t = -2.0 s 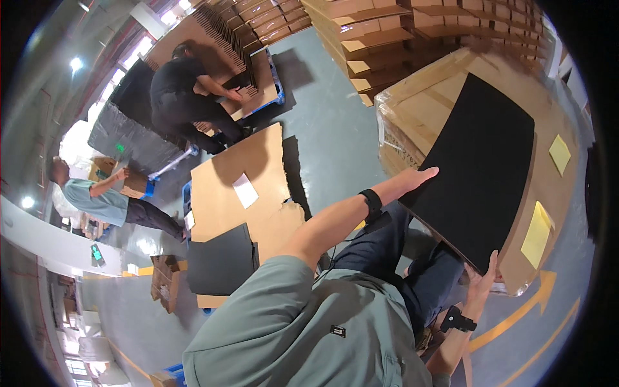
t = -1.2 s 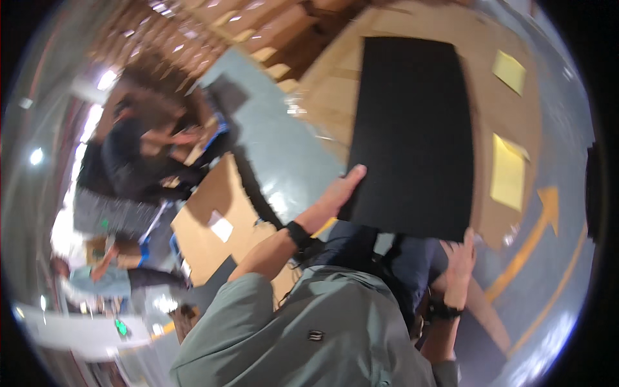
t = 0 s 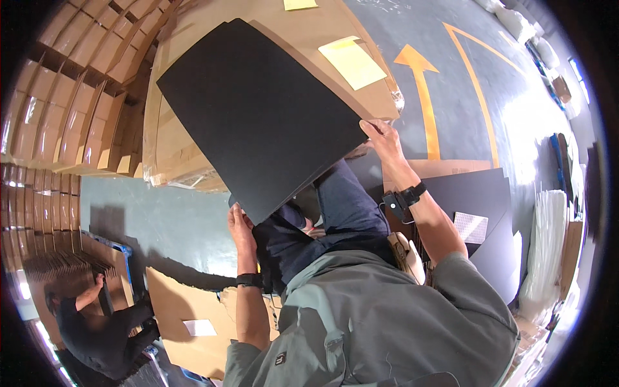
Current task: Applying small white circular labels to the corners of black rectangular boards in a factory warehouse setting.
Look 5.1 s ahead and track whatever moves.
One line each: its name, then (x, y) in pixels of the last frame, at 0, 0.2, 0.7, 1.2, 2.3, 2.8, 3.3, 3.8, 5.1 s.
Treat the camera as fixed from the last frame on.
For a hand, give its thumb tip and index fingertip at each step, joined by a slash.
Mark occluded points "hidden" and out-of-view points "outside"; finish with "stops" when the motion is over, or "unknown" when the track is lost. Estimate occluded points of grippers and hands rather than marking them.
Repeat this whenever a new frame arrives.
stack of black boards: (259, 116) (257, 115) (257, 114) (255, 107) (251, 111) (253, 112) (250, 108) (252, 108) (258, 113)
left hand: (235, 205)/(241, 208) (234, 207)/(240, 207) (238, 188)/(248, 184) (223, 178)/(236, 174) (242, 206)/(238, 199) stops
right hand: (364, 124)/(363, 125) (361, 120)/(363, 125) (358, 128)/(357, 124) (352, 125)/(352, 118) (355, 120)/(357, 125) (356, 128)/(355, 124) (353, 109)/(357, 117) (352, 116)/(355, 123) (353, 120)/(355, 125)

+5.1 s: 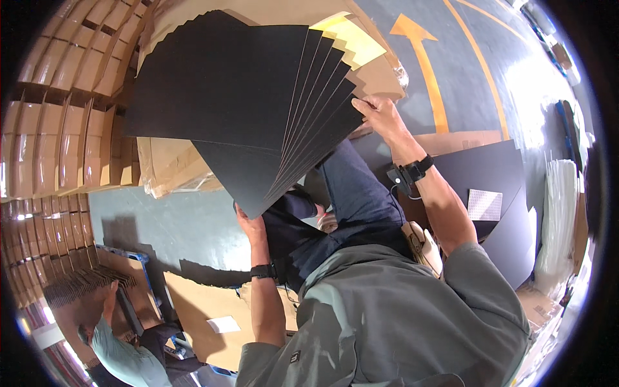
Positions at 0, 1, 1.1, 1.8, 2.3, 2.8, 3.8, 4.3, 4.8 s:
stack of black boards: (251, 106) (247, 102) (245, 100) (250, 99) (248, 97) (249, 96) (248, 96) (249, 94) (250, 92)
right hand: (354, 102)/(357, 106) (354, 88)/(363, 101) (354, 97)/(359, 103) (357, 100)/(358, 105) (349, 85)/(352, 91) (355, 105)/(357, 105) (353, 94)/(361, 106) (353, 105)/(358, 109) (352, 87)/(364, 109)

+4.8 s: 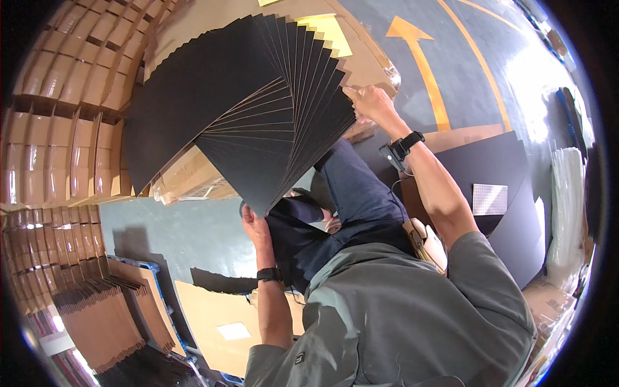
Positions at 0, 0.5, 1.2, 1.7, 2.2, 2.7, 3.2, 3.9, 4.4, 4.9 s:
stack of black boards: (250, 102) (248, 100) (242, 105) (240, 107) (245, 107) (239, 113) (235, 118) (235, 119) (231, 121) (229, 123)
yellow-backed label sheet: (330, 33) (330, 33) (330, 33) (330, 33) (330, 33) (330, 33) (330, 33) (330, 33) (330, 33) (322, 19)
left hand: (255, 204)/(254, 201) (256, 212)/(240, 204) (265, 217)/(246, 210) (250, 219)/(233, 208) (221, 217)/(213, 205) (199, 218)/(202, 211) (195, 226)/(207, 209) (192, 227)/(207, 205) (244, 244)/(249, 236) (268, 239)/(272, 237)
right hand: (346, 91)/(360, 111) (342, 85)/(349, 90) (345, 98)/(351, 103) (347, 118)/(350, 122) (334, 147)/(337, 150) (322, 176)/(316, 180) (299, 199)/(289, 201) (268, 224)/(262, 225) (347, 21)/(340, 23) (355, 17)/(341, 17)

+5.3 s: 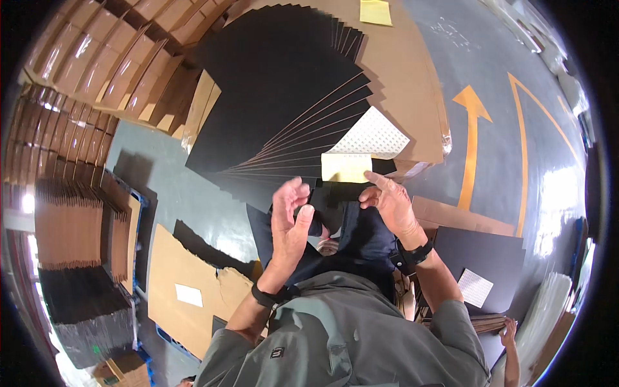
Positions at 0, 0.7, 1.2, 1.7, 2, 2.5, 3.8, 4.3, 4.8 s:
yellow-backed label sheet: (362, 149) (364, 157) (356, 136) (351, 148) (350, 148) (353, 151) (357, 155) hidden hidden
right hand: (394, 182)/(367, 175) (393, 190)/(371, 186) (416, 153)/(392, 149) (416, 161)/(391, 156) (415, 159)/(389, 158) (418, 153)/(390, 150) (415, 153)/(396, 149) unknown

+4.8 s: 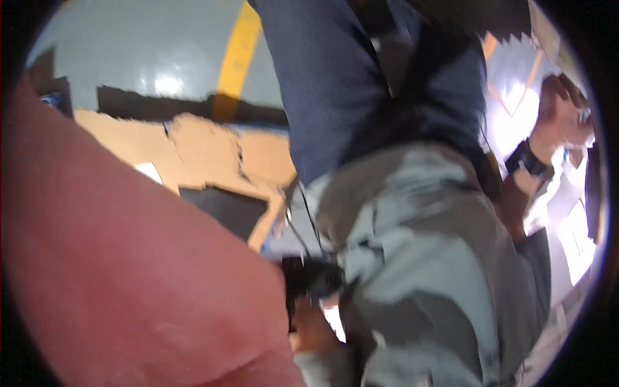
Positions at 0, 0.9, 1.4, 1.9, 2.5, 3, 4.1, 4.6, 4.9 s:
yellow-backed label sheet: hidden (561, 81) (548, 64) (549, 76) (551, 67) (552, 103) (524, 181) (515, 181) (521, 144)

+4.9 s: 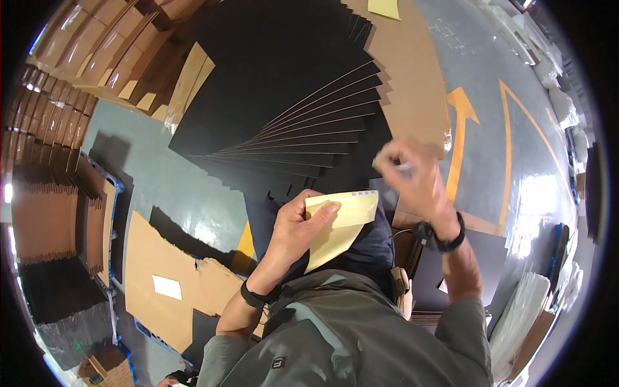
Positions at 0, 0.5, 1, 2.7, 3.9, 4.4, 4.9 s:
yellow-backed label sheet: (339, 223) (343, 222) (335, 213) (321, 211) (323, 213) (315, 213) (316, 213)
small white round label: (375, 164) (349, 60) stops
left hand: (336, 207)/(333, 208) (336, 206)/(332, 208) (327, 201)/(326, 200) (309, 200)/(311, 199) (310, 196)/(312, 197) (303, 205)/(305, 204) (307, 200)/(307, 199)
right hand: (384, 165)/(386, 160) (353, 62)/(360, 64) (366, 59)/(375, 56) (371, 75)/(376, 74) (371, 83)/(374, 85) (363, 102)/(366, 98) (350, 181)/(347, 174)

